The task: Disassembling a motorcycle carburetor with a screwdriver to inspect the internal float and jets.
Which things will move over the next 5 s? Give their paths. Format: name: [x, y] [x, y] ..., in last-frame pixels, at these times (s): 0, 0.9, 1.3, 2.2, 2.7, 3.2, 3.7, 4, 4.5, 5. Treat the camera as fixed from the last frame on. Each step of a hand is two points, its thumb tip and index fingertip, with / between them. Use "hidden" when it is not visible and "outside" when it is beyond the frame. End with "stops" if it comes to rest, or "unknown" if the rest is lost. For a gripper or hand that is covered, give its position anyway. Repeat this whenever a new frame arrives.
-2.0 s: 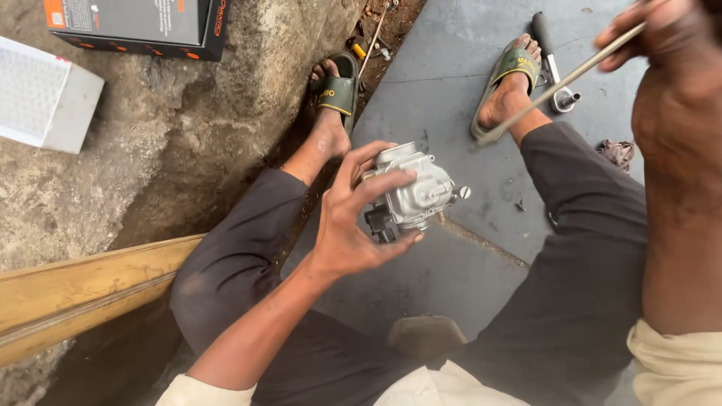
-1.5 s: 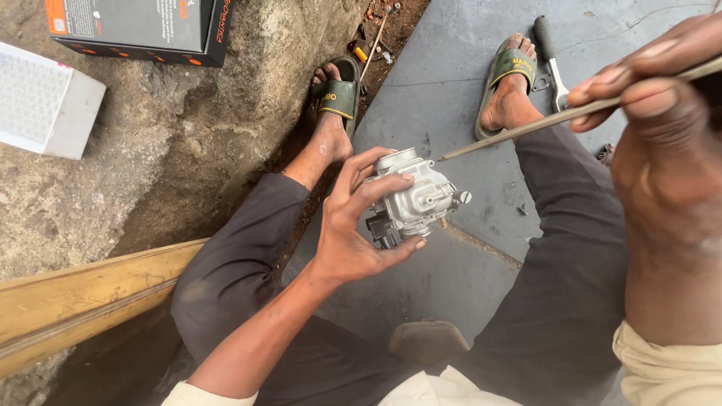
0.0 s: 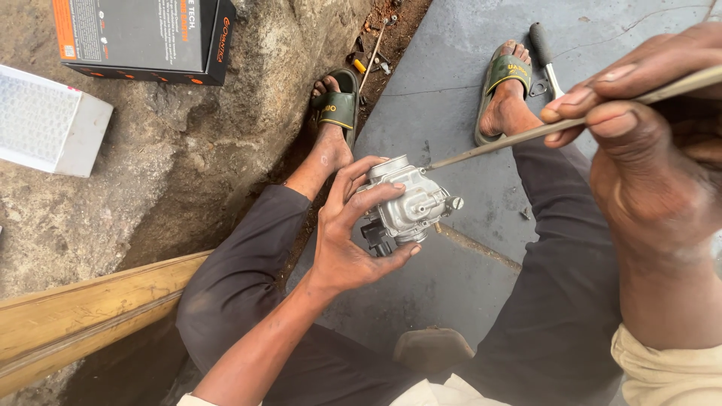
long green-handled screwdriver: [604, 114] [533, 146] [471, 166] [521, 104] [573, 53] [583, 28] [595, 33] [596, 45] [636, 61] [506, 91]
small silver screw: [423, 170] [423, 180] [411, 187] [411, 186] [417, 184] [422, 183] [423, 184] [423, 185] hidden hidden
right hand: [615, 106]/[608, 92] [573, 105]/[594, 65] [509, 104]/[530, 76] [492, 92]/[510, 53] [486, 100]/[489, 65] [488, 93]/[489, 55] [494, 90]/[504, 48] [501, 92]/[521, 45] [578, 41]/[583, 17] [491, 128]/[495, 111]

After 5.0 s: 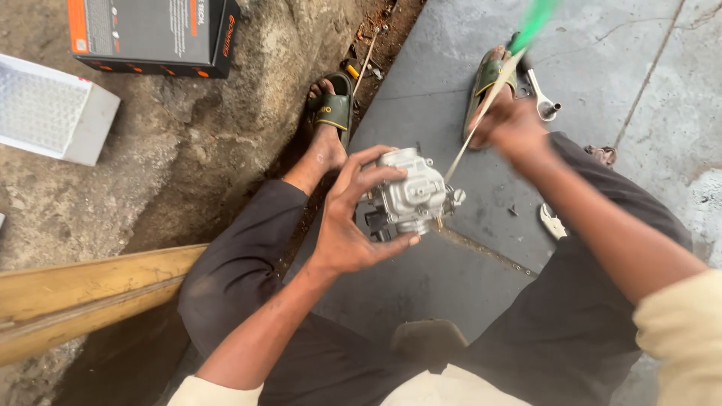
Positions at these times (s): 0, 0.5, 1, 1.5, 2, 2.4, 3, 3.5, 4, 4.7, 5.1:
silver carburetor body: [406, 198] [387, 183] [405, 201] [387, 188] [376, 183] [388, 189] [393, 209] [395, 208] [406, 203] [388, 166] [388, 169]
long green-handled screwdriver: [496, 88] [414, 234] [404, 245] stops
silver float bowl cover: [416, 189] [395, 164] [410, 190] [389, 168] [378, 164] [392, 172] hidden hidden [407, 187] [390, 150] [390, 154]
small silver screw: hidden hidden [427, 164] [440, 130] hidden hidden hidden hidden hidden hidden [413, 229]
small silver screw: hidden hidden hidden hidden [393, 183] [417, 152] hidden hidden hidden hidden [414, 237]
small silver screw: hidden hidden hidden hidden hidden hidden hidden hidden [425, 151] [420, 201] [419, 216]
left hand: [415, 238]/[401, 172] [406, 216]/[379, 147] [410, 243]/[399, 173] [404, 217]/[379, 155] [399, 203]/[365, 149] [409, 216]/[381, 155] [415, 231]/[395, 167] [419, 235]/[393, 165] [420, 234]/[393, 165] [410, 193]/[371, 137] [409, 194]/[374, 142]
right hand: [482, 127]/[485, 111] [424, 203]/[425, 191] [432, 173]/[420, 159] [444, 133]/[438, 129] [395, 180]/[405, 179] [422, 144]/[419, 145] [394, 198]/[391, 187] [396, 196]/[390, 184] [424, 136]/[428, 146] [434, 222]/[428, 220] [424, 215]/[416, 217]

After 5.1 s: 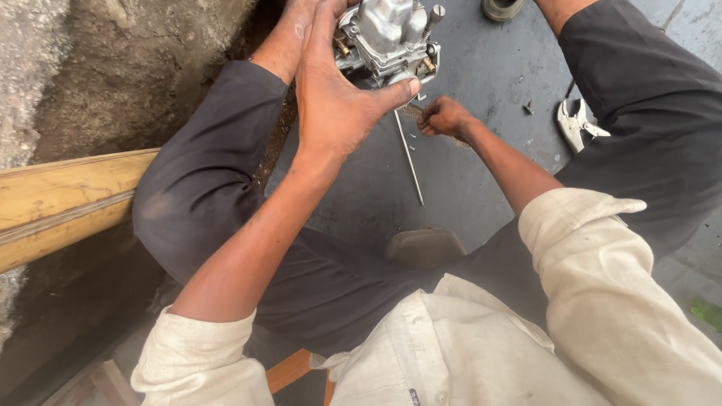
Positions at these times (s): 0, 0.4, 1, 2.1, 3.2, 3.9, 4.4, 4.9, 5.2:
silver carburetor body: [387, 45] [388, 43] [403, 55] [415, 56] [410, 55] [416, 61] [426, 66] [429, 75] [436, 80]
silver float bowl cover: [389, 20] [391, 19] [407, 33] outside outside [503, 15] hidden hidden hidden
left hand: [416, 84]/outside [415, 82]/[365, 0] [427, 106]/outside [425, 113]/outside [421, 112]/outside [425, 119]/outside [432, 123]/outside [435, 131]/[416, 28] [435, 145]/[417, 39]
right hand: [429, 122]/[420, 124] [430, 122]/[421, 120] outside outside outside [478, 23]/[474, 4] [414, 98]/[416, 83] outside [475, 31]/[464, 14]

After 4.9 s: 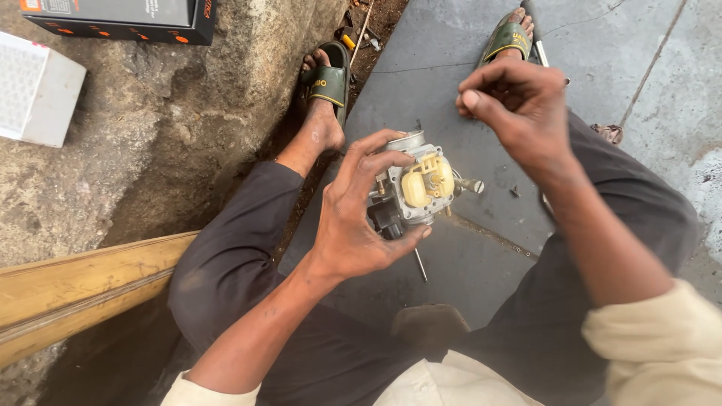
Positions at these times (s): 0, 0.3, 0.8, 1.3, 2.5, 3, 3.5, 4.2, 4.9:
silver carburetor body: [420, 187] [425, 189] [429, 206] [430, 208] [430, 208] [358, 187] [352, 173] [369, 185] [382, 192]
long green-handled screwdriver: [420, 262] [420, 262] [420, 262] [420, 262] [420, 262] [420, 262] [398, 245] [522, 124] [521, 169]
left hand: [425, 226]/[409, 158] [425, 237]/[410, 161] [408, 257]/[406, 172] [413, 260]/[412, 176] [426, 252]/[410, 168] [316, 185]/[334, 140] [310, 171]/[325, 124] [328, 176]/[359, 133] [348, 198]/[373, 143]
right hand: [465, 97]/[464, 92] [453, 154]/[444, 142] [455, 176]/[446, 165] [459, 177]/[452, 164] [463, 172]/[451, 164] [422, 191]/[430, 185] [399, 236]/[405, 229] [561, 116]/[527, 116] [646, 202]/[584, 189]

